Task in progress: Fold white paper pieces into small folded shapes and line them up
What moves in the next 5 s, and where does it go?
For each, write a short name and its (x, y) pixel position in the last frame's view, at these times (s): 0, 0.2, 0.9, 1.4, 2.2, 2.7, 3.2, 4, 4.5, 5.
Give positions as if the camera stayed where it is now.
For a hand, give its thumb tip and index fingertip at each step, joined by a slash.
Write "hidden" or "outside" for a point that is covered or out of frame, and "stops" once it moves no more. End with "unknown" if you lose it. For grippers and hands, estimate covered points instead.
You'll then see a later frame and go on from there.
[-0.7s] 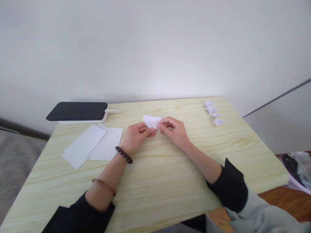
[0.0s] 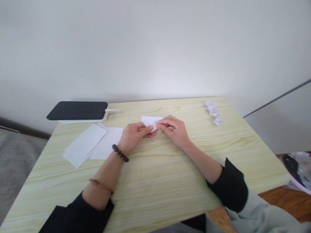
left hand: (156, 128)/(156, 128) (156, 128)/(156, 128) (157, 131)/(157, 132) (158, 131)/(157, 133) (159, 131)/(157, 133) (158, 132)/(158, 136) (158, 131)/(157, 138) (157, 131)/(155, 142) stops
right hand: (158, 126)/(156, 126) (158, 126)/(156, 126) (157, 127)/(159, 119) (157, 126)/(160, 117) (156, 127)/(159, 127) (156, 128)/(162, 133) (157, 127)/(164, 134) (156, 130)/(158, 134) (160, 123)/(161, 135) (157, 129)/(158, 134)

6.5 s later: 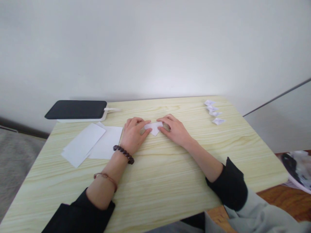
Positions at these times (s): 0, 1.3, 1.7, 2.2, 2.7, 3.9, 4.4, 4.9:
left hand: (150, 128)/(150, 121) (150, 128)/(149, 123) (150, 128)/(151, 123) (147, 133)/(153, 130) (147, 135)/(154, 130) (149, 132)/(153, 128) (149, 129)/(149, 123) (151, 130)/(150, 124)
right hand: (160, 128)/(157, 122) (159, 128)/(156, 126) (159, 126)/(154, 126) (162, 131)/(155, 130) (160, 131)/(154, 129) (161, 128)/(158, 128) (157, 129)/(157, 124) (157, 132)/(159, 127)

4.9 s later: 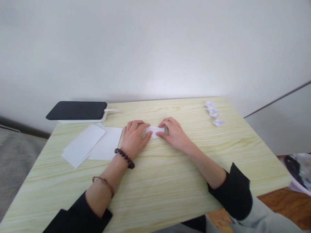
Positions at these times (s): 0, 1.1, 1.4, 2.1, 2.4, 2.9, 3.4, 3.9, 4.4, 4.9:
right hand: (157, 133)/(159, 128) (156, 131)/(155, 131) (156, 132)/(156, 133) (157, 132)/(156, 133) (157, 134)/(157, 136) (165, 131)/(157, 132) (162, 132)/(156, 128) (161, 131)/(161, 137) (162, 130)/(161, 137) (160, 130)/(165, 137)

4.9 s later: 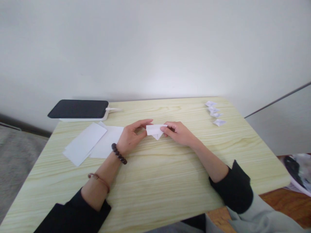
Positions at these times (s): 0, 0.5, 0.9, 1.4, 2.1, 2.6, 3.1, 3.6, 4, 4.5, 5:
white paper piece being folded: (156, 131) (154, 133) (154, 134) (155, 135) (153, 131) (155, 135) (155, 137) (155, 138) (154, 138) (154, 137) (155, 131)
left hand: (151, 130)/(152, 121) (154, 134)/(156, 128) (153, 133)/(155, 131) (153, 133)/(153, 133) (151, 128)/(153, 126) (153, 134)/(154, 128) (151, 134)/(152, 135) (144, 140)/(151, 137) (143, 143)/(149, 137) (150, 135)/(150, 135) (153, 129)/(150, 126)
right hand: (161, 129)/(166, 136) (159, 131)/(162, 131) (159, 131)/(161, 130) (159, 132)/(160, 125) (162, 127)/(159, 123) (159, 130)/(157, 127) (160, 133)/(158, 135) (164, 137)/(156, 135) (166, 140)/(160, 135) (157, 136)/(159, 135) (159, 129)/(160, 129)

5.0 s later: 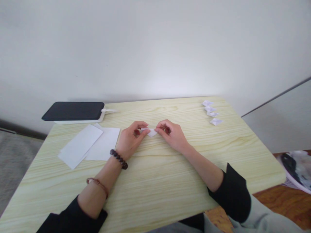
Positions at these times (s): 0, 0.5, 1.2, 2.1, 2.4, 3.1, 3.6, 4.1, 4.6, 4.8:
left hand: (149, 130)/(147, 127) (152, 134)/(152, 134) (141, 130)/(145, 131) (145, 129)/(146, 130) (146, 129)/(146, 128) (150, 133)/(151, 132) (149, 131)/(149, 132) stops
right hand: (156, 129)/(157, 130) (156, 134)/(155, 136) (163, 129)/(161, 132) (165, 131)/(161, 133) (161, 132)/(155, 126) (159, 131)/(158, 131) (157, 134)/(156, 134) stops

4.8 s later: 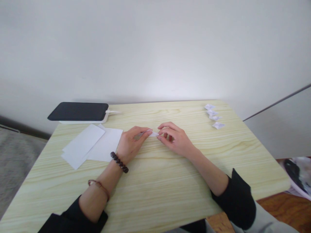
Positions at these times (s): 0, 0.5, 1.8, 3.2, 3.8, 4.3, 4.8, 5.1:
white paper piece being folded: (154, 134) (156, 132) (155, 135) (157, 129) (155, 132) (152, 136) (150, 138) (150, 139)
left hand: (151, 132)/(151, 132) (153, 135)/(154, 133) (154, 136)/(155, 136) (150, 133)/(155, 131) (154, 136)/(156, 131) (155, 135)/(155, 136) (155, 134)/(154, 138) (156, 135)/(155, 139)
right hand: (160, 138)/(159, 137) (161, 135)/(159, 136) (159, 136)/(157, 135) (163, 131)/(160, 132) (162, 133)/(159, 134) (160, 135)/(159, 136) (160, 140)/(156, 140) (160, 141)/(156, 141)

